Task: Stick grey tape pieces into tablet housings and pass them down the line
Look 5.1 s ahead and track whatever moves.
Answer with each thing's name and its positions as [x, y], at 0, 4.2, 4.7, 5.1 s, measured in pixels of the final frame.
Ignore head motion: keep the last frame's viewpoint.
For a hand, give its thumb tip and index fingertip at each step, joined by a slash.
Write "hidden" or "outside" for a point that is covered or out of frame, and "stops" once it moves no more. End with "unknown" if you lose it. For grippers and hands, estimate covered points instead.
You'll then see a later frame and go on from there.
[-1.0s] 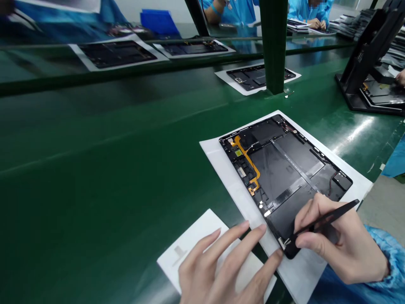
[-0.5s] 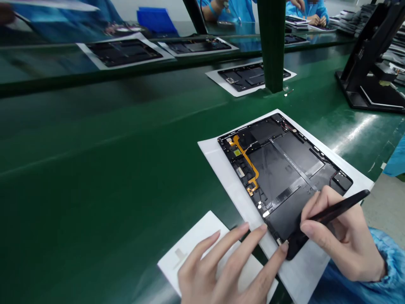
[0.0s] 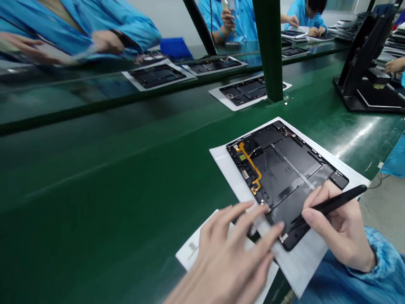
black tablet housing on white sheet: hidden [239, 124] [285, 175] [285, 175]
white tape backing sheet: [218, 258] [218, 258] [218, 258] [236, 270]

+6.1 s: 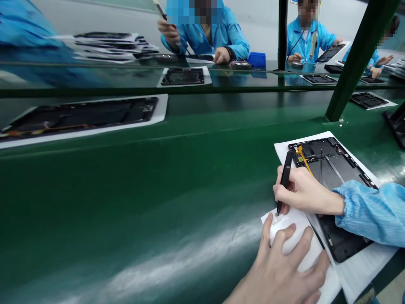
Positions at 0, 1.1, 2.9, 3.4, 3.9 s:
black tweezers: [284, 181] [395, 258] [386, 254] [379, 250] [381, 252]
white tape backing sheet: [301, 253] [288, 241] stops
small grey tape piece: [277, 219] [336, 247] [332, 245] [332, 246] [335, 249]
left hand: [319, 283]/[326, 255] [312, 259]/[331, 263] unknown
right hand: [273, 191]/[280, 194] [354, 238]/[368, 264] [344, 242]/[359, 263] [342, 237]/[353, 262] [346, 235]/[364, 267]

